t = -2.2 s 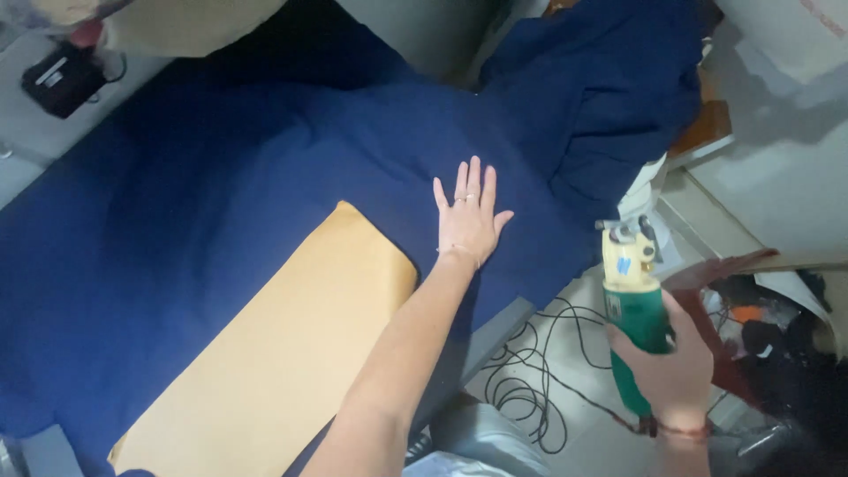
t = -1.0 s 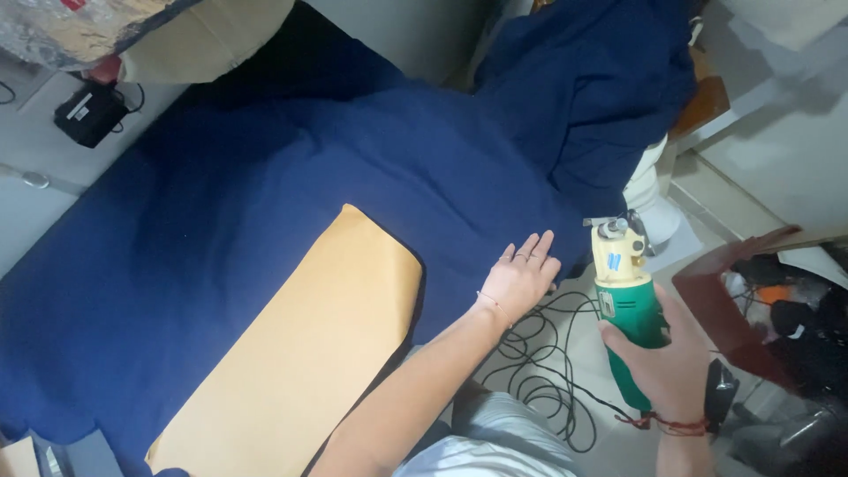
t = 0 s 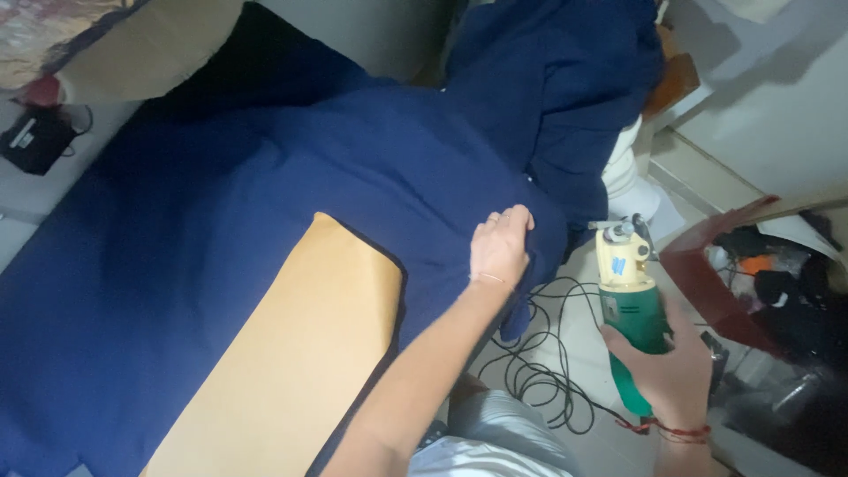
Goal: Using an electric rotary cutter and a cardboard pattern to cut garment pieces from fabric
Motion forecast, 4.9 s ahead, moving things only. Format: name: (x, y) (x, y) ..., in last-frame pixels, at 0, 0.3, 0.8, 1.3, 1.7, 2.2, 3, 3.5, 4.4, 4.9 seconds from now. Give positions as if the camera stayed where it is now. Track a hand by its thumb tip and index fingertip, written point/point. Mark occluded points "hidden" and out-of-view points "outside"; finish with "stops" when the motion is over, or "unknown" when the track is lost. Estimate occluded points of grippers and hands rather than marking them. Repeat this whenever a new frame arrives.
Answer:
green electric rotary cutter: (631, 309) (628, 310) (621, 310) (608, 312) (584, 302) (467, 252) (446, 284) stops
large cardboard garment pattern: (278, 364) (278, 364) (278, 364) (278, 364) (278, 364) (278, 364) (270, 406) (270, 408) (270, 408) (284, 408)
large navy fabric sheet: (292, 192) (283, 197) (281, 196) (282, 198) (293, 214) stops
left hand: (511, 248)/(525, 229) (505, 245)/(519, 244) (498, 256)/(518, 249) (506, 248)/(506, 250) (531, 308)/(512, 302) (416, 424)/(415, 429) outside outside outside outside
right hand: (604, 324)/(663, 293) (601, 326)/(655, 289) (595, 328)/(644, 292) (586, 330)/(635, 293) (564, 327)/(598, 281) (467, 285)/(481, 235) (361, 317)/(375, 271) (400, 372)/(393, 367) (361, 343)/(374, 300) (391, 318)/(392, 280)

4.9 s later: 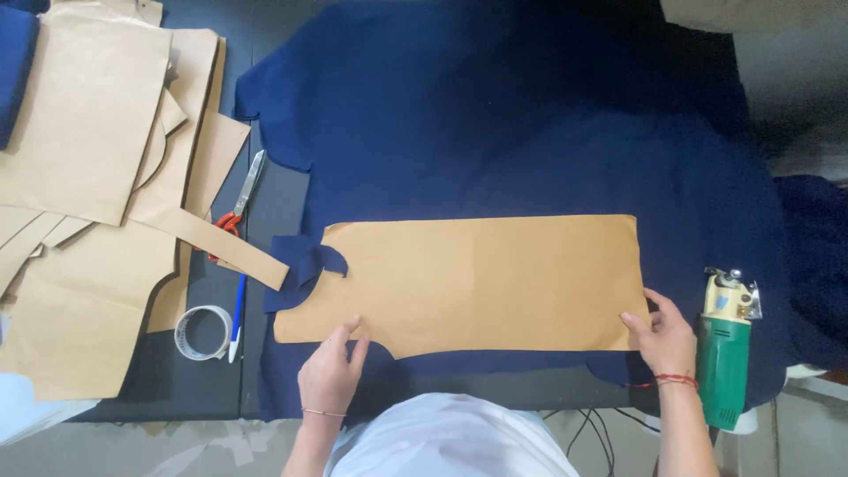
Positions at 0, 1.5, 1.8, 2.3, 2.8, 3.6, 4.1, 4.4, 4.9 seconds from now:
narrow cardboard strip: (225, 245) (161, 221) (183, 226) stops
small red tailor's chalk: hidden hidden hidden hidden hidden (221, 259) (236, 265) (266, 252) hidden
left hand: (365, 339)/(358, 325) (180, 271)/(156, 244) (202, 299)/(214, 295) (355, 300)/(278, 264) (346, 328)/(322, 303) (332, 325)/(271, 292) (306, 317)/(260, 278) (323, 318)/(274, 280) (327, 317)/(276, 280)
right hand: (626, 316)/(646, 293) (432, 311)/(430, 306) (430, 310)/(428, 303) (422, 304)/(423, 293) (252, 321)/(240, 317) (224, 272)/(221, 263) (235, 269)/(234, 265) (265, 259)/(264, 251) (287, 233)/(287, 219)

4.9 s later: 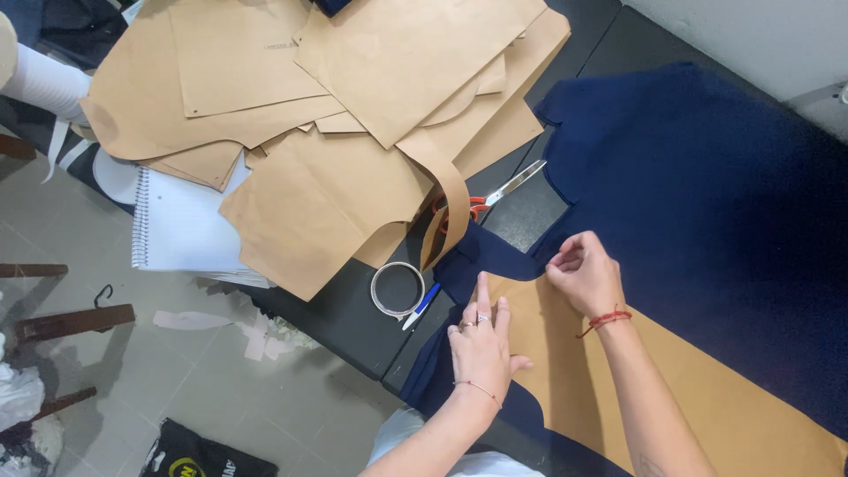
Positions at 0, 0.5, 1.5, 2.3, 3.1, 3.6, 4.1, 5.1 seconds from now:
left hand: (529, 360)/(503, 297) (471, 328)/(488, 312) (448, 333)/(488, 312) (579, 426)/(602, 370) outside outside outside outside
right hand: (552, 268)/(561, 256) (472, 356)/(471, 352) (540, 419)/(534, 421) (594, 461)/(603, 461) outside outside outside outside

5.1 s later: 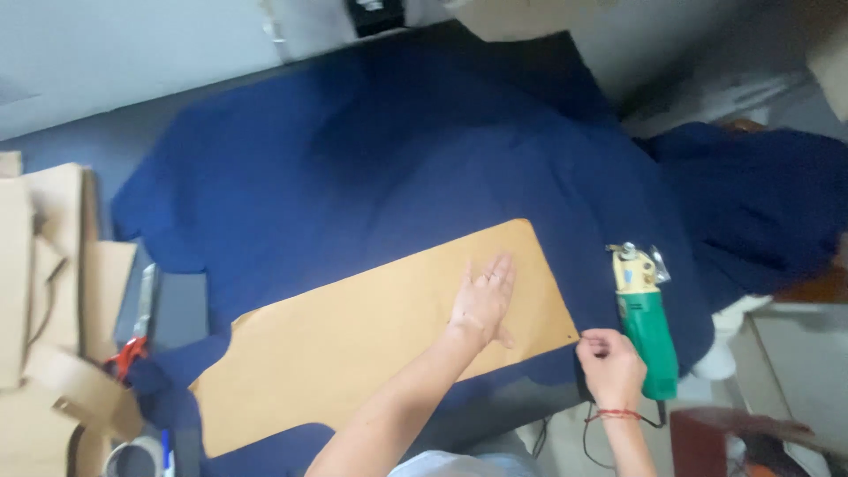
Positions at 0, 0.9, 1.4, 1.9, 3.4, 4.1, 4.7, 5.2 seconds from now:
left hand: (509, 346)/(512, 267) (273, 394)/(239, 367) (228, 344)/(213, 342) (222, 337)/(220, 340) (237, 335)/(226, 317) (241, 338)/(221, 333) (243, 337)/(218, 331) (266, 338)/(229, 323)
right hand: (588, 343)/(586, 334) (470, 274)/(468, 265) (533, 253)/(530, 244) (525, 236)/(531, 229) (358, 274)/(351, 268) (259, 324)/(260, 320) (214, 314)/(205, 316) (341, 275)/(336, 271)

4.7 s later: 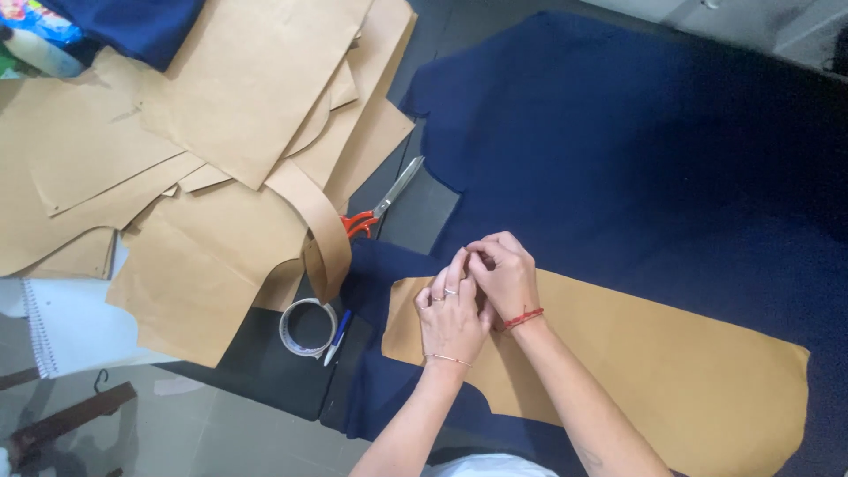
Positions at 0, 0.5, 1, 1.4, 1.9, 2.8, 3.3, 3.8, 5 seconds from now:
large cardboard garment pattern: (596, 364) (596, 364) (596, 364) (596, 364) (607, 380) outside outside outside hidden
left hand: (487, 294)/(473, 275) (497, 304)/(479, 271) (505, 304)/(485, 276) (496, 314)/(487, 286) (517, 434)/(518, 427) outside outside outside outside
right hand: (473, 253)/(466, 250) (595, 290)/(594, 284) (736, 332)/(729, 324) (817, 363)/(813, 353) outside outside outside outside outside

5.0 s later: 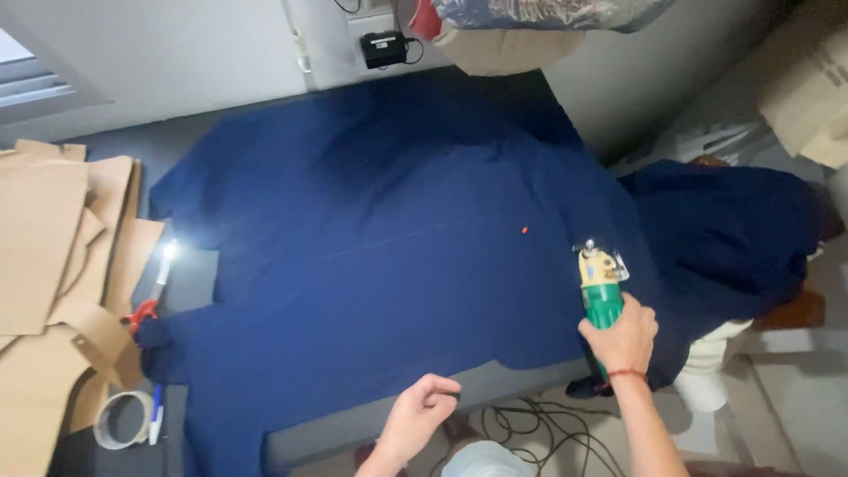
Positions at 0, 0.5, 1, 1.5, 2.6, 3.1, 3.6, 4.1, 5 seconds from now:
green electric rotary cutter: (602, 295) (627, 438) (622, 429) (612, 400) (563, 305) (535, 240) (562, 199) (528, 195) (418, 215)
left hand: (450, 398)/(455, 391) (527, 372)/(539, 351) (528, 376)/(541, 355) (528, 373)/(538, 358) (522, 373)/(533, 363) (555, 364)/(555, 322) unknown
right hand: (585, 321)/(620, 298) (614, 452)/(633, 437) (600, 435)/(620, 421) (587, 402)/(602, 388) (533, 303)/(547, 298) (501, 237)/(514, 234) (562, 212)/(547, 200) (537, 202)/(516, 198) (415, 230)/(399, 221)

